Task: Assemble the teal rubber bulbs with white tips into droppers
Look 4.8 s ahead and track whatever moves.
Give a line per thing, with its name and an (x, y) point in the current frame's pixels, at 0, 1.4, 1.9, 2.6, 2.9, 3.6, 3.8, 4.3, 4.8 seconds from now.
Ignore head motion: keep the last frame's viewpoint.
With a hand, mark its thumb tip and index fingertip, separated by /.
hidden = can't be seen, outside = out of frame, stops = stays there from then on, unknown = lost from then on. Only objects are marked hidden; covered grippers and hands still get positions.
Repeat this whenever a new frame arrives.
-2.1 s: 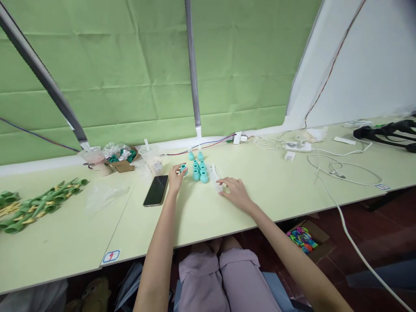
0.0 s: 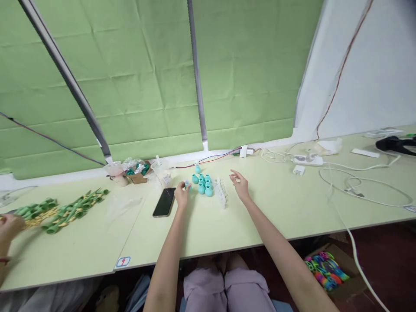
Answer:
white dropper tip: (233, 177) (216, 185) (215, 186) (214, 186) (213, 188) (213, 187) (212, 188) (205, 184) (209, 184)
left hand: (190, 184)/(187, 182) (214, 189)/(217, 183) (213, 189)/(214, 183) (212, 189)/(213, 184) (211, 191)/(211, 185) (209, 191)/(210, 186) (210, 191)/(211, 186) (203, 190)/(204, 180) (207, 187)/(208, 184)
right hand: (231, 176)/(230, 174) (216, 187)/(217, 185) (215, 186)/(216, 187) (217, 186)/(215, 187) (216, 187)/(215, 188) (215, 188)/(214, 186) (214, 188)/(214, 188) (228, 184)/(226, 185) (231, 191)/(229, 192)

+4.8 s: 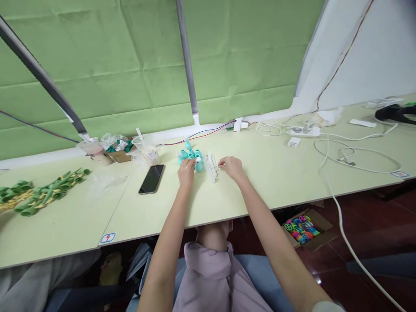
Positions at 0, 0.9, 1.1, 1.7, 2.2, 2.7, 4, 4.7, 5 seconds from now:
teal rubber bulb: (181, 160) (181, 160) (181, 160) (181, 160) (181, 160) (181, 160) (178, 161) (202, 165) (202, 167)
white dropper tip: (198, 159) (200, 160) (202, 160) (205, 162) (204, 161) (207, 162) (218, 171) (208, 160) (208, 161)
left hand: (195, 162)/(196, 159) (198, 163)/(198, 160) (199, 162)/(199, 161) (203, 166)/(205, 166) (204, 164)/(203, 161) (203, 165)/(203, 163) (182, 162)/(176, 156) (203, 165)/(204, 158) (204, 168)/(204, 160)
right hand: (221, 166)/(219, 167) (219, 172)/(217, 172) (219, 168)/(217, 168) (208, 162)/(207, 161) (205, 166)/(206, 165) (209, 165)/(208, 162) (218, 177)/(216, 170) (213, 161)/(208, 160) (213, 161)/(210, 162)

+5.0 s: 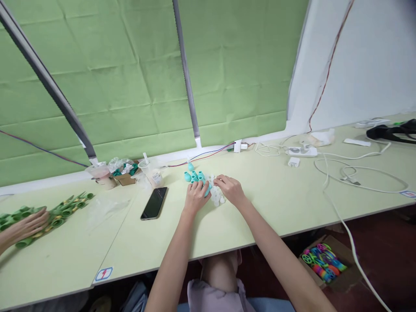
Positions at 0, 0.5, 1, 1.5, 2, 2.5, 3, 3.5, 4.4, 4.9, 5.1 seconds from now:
teal rubber bulb: (207, 190) (207, 189) (183, 180) (186, 181) (184, 181) (209, 188) (202, 183) (163, 183) (186, 182) stops
white dropper tip: (212, 183) (212, 182) (187, 175) (189, 178) (185, 176) (214, 187) (207, 182) (224, 174) (220, 205) stops
left hand: (208, 190)/(208, 182) (208, 190)/(208, 183) (188, 177)/(186, 174) (191, 182)/(188, 179) (189, 179)/(185, 176) (210, 191)/(210, 185) (202, 185)/(201, 180) (170, 179)/(167, 182) (186, 180)/(185, 178) (187, 183)/(185, 178) (187, 183)/(185, 178)
right hand: (217, 183)/(214, 184) (215, 183)/(213, 185) (229, 173)/(230, 174) (230, 182)/(228, 183) (226, 190)/(225, 189) (214, 189)/(212, 190) (208, 185)/(205, 181) (224, 178)/(221, 172) (221, 208)/(218, 203) (220, 208)/(216, 200) (214, 192)/(210, 184)

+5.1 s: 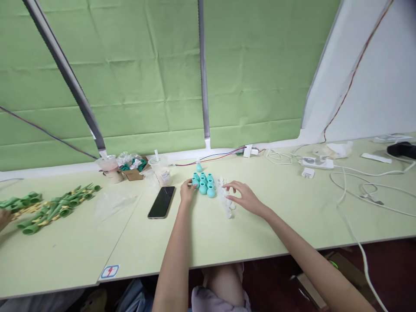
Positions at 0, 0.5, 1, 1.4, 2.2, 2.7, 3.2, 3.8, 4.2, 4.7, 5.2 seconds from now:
teal rubber bulb: (199, 168) (198, 167) (186, 169) (188, 180) (182, 186) stops
white dropper tip: (198, 161) (197, 160) (192, 165) (231, 171) (232, 178) (221, 182) (222, 183) stops
left hand: (195, 184)/(193, 179) (196, 186)/(193, 180) (193, 176)/(184, 167) (192, 178)/(188, 175) (209, 180)/(205, 172) (220, 186)/(220, 177) (219, 187)/(220, 182) (220, 185)/(219, 186) (220, 187)/(219, 188) (221, 186)/(220, 185) (220, 186)/(222, 182)
right hand: (227, 197)/(223, 188) (197, 161)/(194, 154) (193, 166)/(191, 164) (229, 173)/(230, 171) (234, 179)/(231, 176) (224, 184)/(222, 181) (224, 184)/(224, 184) (224, 183)/(223, 182) (225, 183)/(224, 185) (225, 182)/(225, 183) (229, 180)/(229, 178)

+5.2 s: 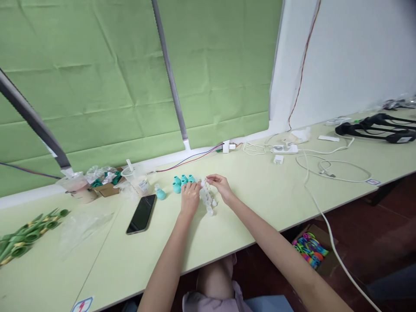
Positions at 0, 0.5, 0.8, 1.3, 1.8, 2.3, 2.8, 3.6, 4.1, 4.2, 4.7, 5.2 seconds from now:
teal rubber bulb: (161, 194) (161, 194) (161, 194) (161, 194) (161, 194) (161, 194) (161, 194) (158, 194) (195, 191) (196, 190) stops
white dropper tip: (203, 183) (199, 182) (199, 184) (201, 184) (204, 183) (204, 184) (211, 188) (221, 210) stops
left hand: (200, 187)/(202, 183) (196, 184)/(198, 183) (197, 185)/(198, 185) (199, 186)/(199, 187) (200, 185)/(203, 185) (201, 183)/(202, 184) (190, 181)/(189, 179) (158, 189)/(157, 189) (199, 189)/(197, 184) (200, 189)/(198, 185) (203, 191)/(201, 187) (202, 191)/(200, 188)
right hand: (207, 180)/(207, 177) (218, 190)/(213, 190) (222, 194)/(215, 193) (220, 195)/(215, 194) (208, 184)/(207, 185) (205, 185)/(207, 185) (214, 190)/(210, 188) (222, 206)/(220, 201) (205, 183)/(199, 184) (207, 185)/(201, 186) (208, 185)/(206, 188) (204, 185)/(205, 185)

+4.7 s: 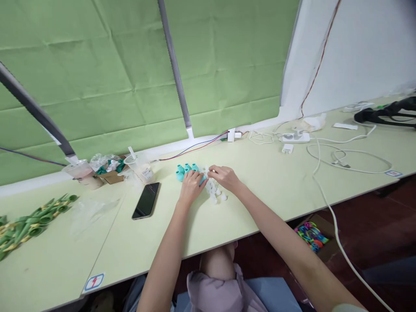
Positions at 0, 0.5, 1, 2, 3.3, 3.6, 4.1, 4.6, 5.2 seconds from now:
teal rubber bulb: (202, 180) (202, 180) (202, 181) (191, 175) (199, 178) stops
left hand: (207, 180)/(205, 176) (206, 180)/(203, 177) (207, 180)/(204, 176) (196, 174)/(193, 170) (203, 178)/(200, 173) stops
right hand: (211, 174)/(209, 177) (208, 175)/(208, 174) (210, 175)/(209, 176) (221, 185)/(219, 184) (220, 172)/(219, 171) (228, 186)/(226, 184) (225, 190)/(223, 189) (226, 187)/(224, 185) (222, 191)/(218, 188)

